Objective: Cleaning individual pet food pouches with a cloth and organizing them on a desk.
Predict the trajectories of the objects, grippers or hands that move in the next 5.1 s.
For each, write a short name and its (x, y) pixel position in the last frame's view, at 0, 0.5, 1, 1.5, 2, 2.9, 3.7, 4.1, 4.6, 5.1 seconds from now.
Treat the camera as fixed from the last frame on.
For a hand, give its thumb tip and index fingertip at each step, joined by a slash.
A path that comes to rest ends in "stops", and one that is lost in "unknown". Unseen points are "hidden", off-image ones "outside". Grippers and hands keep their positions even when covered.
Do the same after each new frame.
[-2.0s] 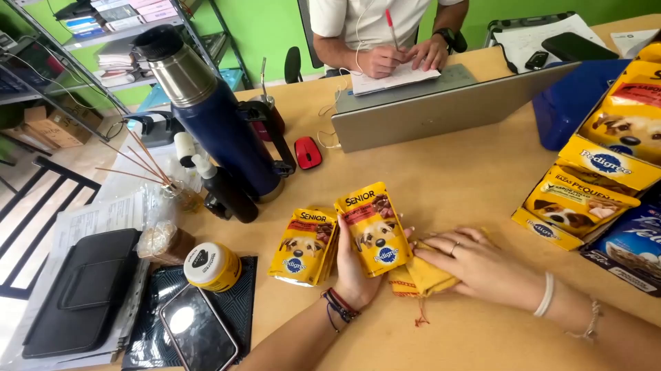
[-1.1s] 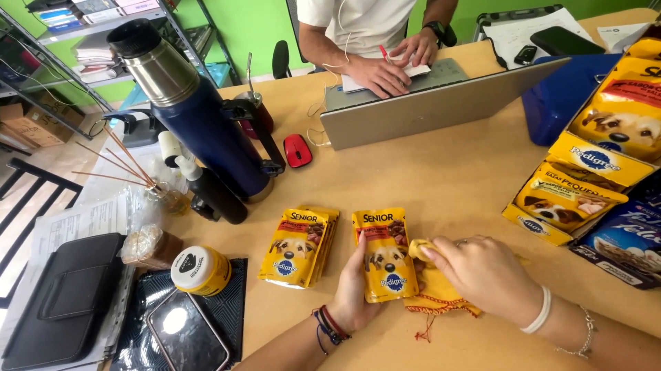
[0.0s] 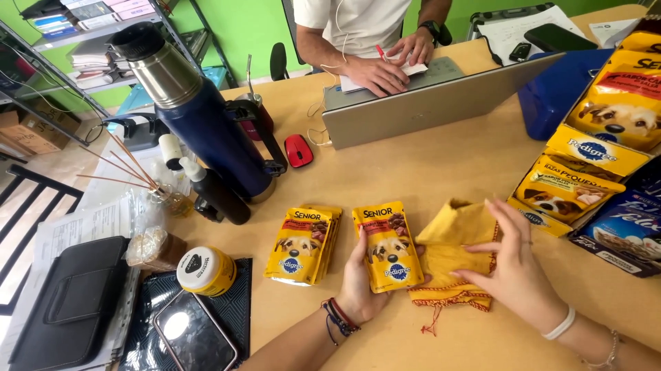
yellow cloth with red stitching: (454, 253) (458, 267) (448, 272) (476, 249) (412, 233) (411, 235) (435, 247) (437, 231) (511, 335) hidden
yellow Pedigree Senior pouch: (388, 246) (390, 248) (370, 237) (380, 241) (387, 255) (398, 261) (397, 255) (385, 241) (382, 238) (393, 243)
left hand: (363, 227)/(405, 229) (367, 228)/(403, 223) (346, 225)/(373, 214) (371, 229)/(394, 225) (405, 250)/(405, 226) (365, 229)/(418, 228) (364, 227)/(421, 229) (351, 221)/(400, 215) (346, 219)/(393, 216) (358, 222)/(403, 218)
right hand: (458, 277)/(488, 206) (456, 289)/(448, 287) (430, 330)/(431, 253) (477, 223)/(464, 210) (403, 297)/(403, 222) (428, 265)/(387, 250) (470, 267)/(414, 272) (465, 256)/(414, 245) (553, 370)/(507, 344) unknown

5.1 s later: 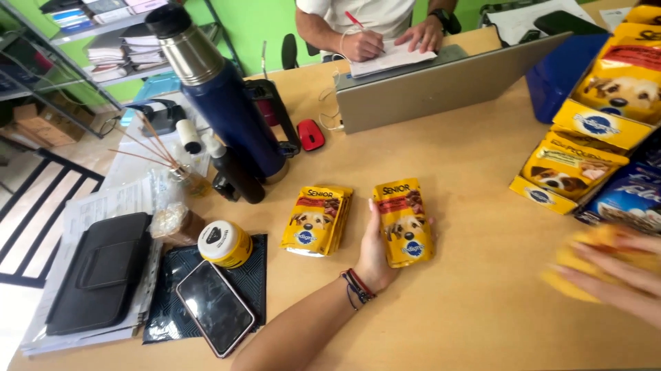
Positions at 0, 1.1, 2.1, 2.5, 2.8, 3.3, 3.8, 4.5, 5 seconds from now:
yellow cloth with red stitching: hidden (443, 221) (443, 257) (449, 214) (431, 216) (433, 264) (419, 258) (422, 236) (419, 222)
yellow Pedigree Senior pouch: (404, 222) (414, 235) (414, 236) (416, 238) (419, 246) (413, 232) (397, 236) (387, 239) (395, 252)
left hand: (371, 201)/(414, 198) (389, 208)/(427, 209) (384, 210)/(434, 218) (384, 208)/(434, 212) (386, 210)/(434, 216) (382, 209)/(432, 218) (392, 213)/(424, 220) (374, 214)/(425, 214) (379, 209)/(440, 214)

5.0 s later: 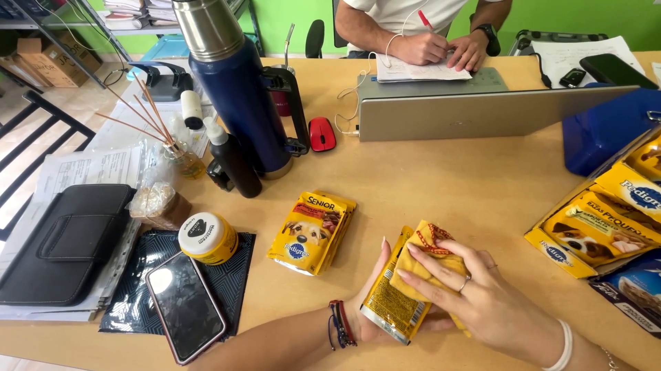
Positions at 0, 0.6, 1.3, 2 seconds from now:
yellow cloth with red stitching: (429, 263) (414, 297) (430, 268) (422, 301)
yellow Pedigree Senior pouch: (395, 289) (392, 268) (395, 288) (397, 268)
left hand: (387, 238)/(452, 256) (379, 234)/(438, 246) (393, 240)/(450, 265) (387, 238)/(449, 264)
right hand: (452, 299)/(403, 276) (428, 338)/(388, 328) (456, 303)/(404, 288) (438, 345)/(395, 330)

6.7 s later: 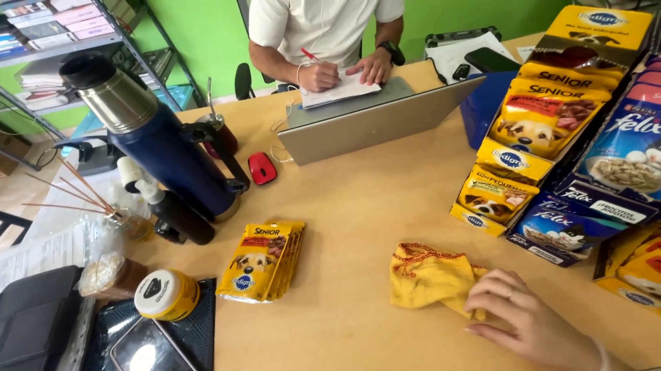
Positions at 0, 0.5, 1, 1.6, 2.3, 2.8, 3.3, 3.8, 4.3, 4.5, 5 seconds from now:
yellow cloth with red stitching: (432, 278) (419, 276) (409, 269) (411, 274) (410, 273) (409, 272) (411, 256) (347, 274) (345, 271) (347, 256) (368, 227)
yellow Pedigree Senior pouch: (537, 124) (537, 124) (537, 124) (542, 125) (526, 128) (381, 161) (337, 252) (344, 253) (349, 250) (348, 265) (346, 261)
right hand: (467, 336)/(465, 316) (430, 316)/(410, 269) (431, 288)/(407, 256) (438, 287)/(409, 258) (439, 284)/(407, 258) (438, 283)/(400, 262) (444, 269)/(408, 243) (367, 285)/(333, 299) (346, 298)/(328, 288) (347, 279)/(329, 266) (369, 244)/(351, 232)

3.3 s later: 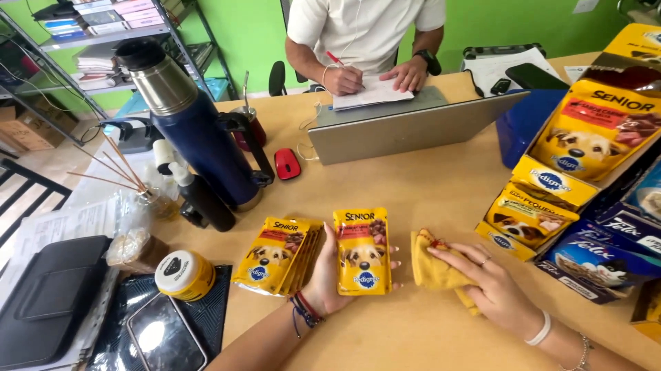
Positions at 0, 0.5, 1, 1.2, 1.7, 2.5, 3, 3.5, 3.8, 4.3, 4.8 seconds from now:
yellow cloth with red stitching: (438, 266) (372, 274) (369, 271) (373, 257) (396, 230) (380, 274) (372, 273) (390, 246) (386, 259) (360, 291) (336, 310)
yellow Pedigree Senior pouch: (362, 251) (369, 253) (374, 251) (372, 266) (371, 262) (361, 255) (376, 256) (368, 261) (358, 255) (365, 245) (366, 256)
left hand: (324, 221)/(385, 235) (334, 227)/(393, 238) (337, 230)/(393, 243) (338, 228)/(395, 241) (340, 228)/(393, 237) (337, 229)/(388, 240) (340, 233)/(396, 246) (342, 230)/(388, 234) (339, 231)/(383, 235) (341, 230)/(387, 243) (340, 232)/(385, 235)
right hand: (472, 284)/(437, 252) (391, 289)/(355, 297) (368, 298)/(351, 286) (370, 280)/(354, 264) (396, 248)/(379, 233) (380, 301)/(362, 285) (371, 300)/(357, 285) (389, 270)/(373, 251) (385, 285)/(369, 266) (360, 323)/(349, 301) (342, 344)/(298, 316)

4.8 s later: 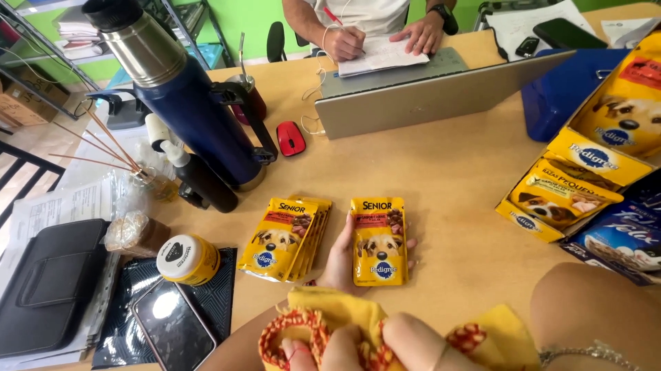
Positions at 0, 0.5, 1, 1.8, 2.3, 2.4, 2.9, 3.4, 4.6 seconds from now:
yellow cloth with red stitching: (362, 332) (375, 271) (386, 253) (393, 233) (382, 276) (383, 276) (395, 226) (417, 231) (388, 255)
yellow Pedigree Senior pouch: (379, 241) (375, 210) (375, 231) (374, 244) (372, 233) (376, 235) (375, 244) (369, 240) (368, 244)
left hand: (351, 217)/(400, 219) (353, 212)/(400, 215) (346, 213)/(398, 220) (350, 214)/(396, 217) (344, 212)/(401, 226) (342, 212)/(405, 228) (361, 218)/(393, 216) (364, 224)/(369, 215) (353, 220)/(390, 221)
right hand: outside/(316, 338) (384, 312)/(367, 283) (384, 283)/(376, 266) (393, 262)/(382, 234) (380, 310)/(368, 285) (380, 311)/(367, 286) (396, 256)/(383, 226) (427, 236)/(418, 208) (388, 288)/(372, 261)

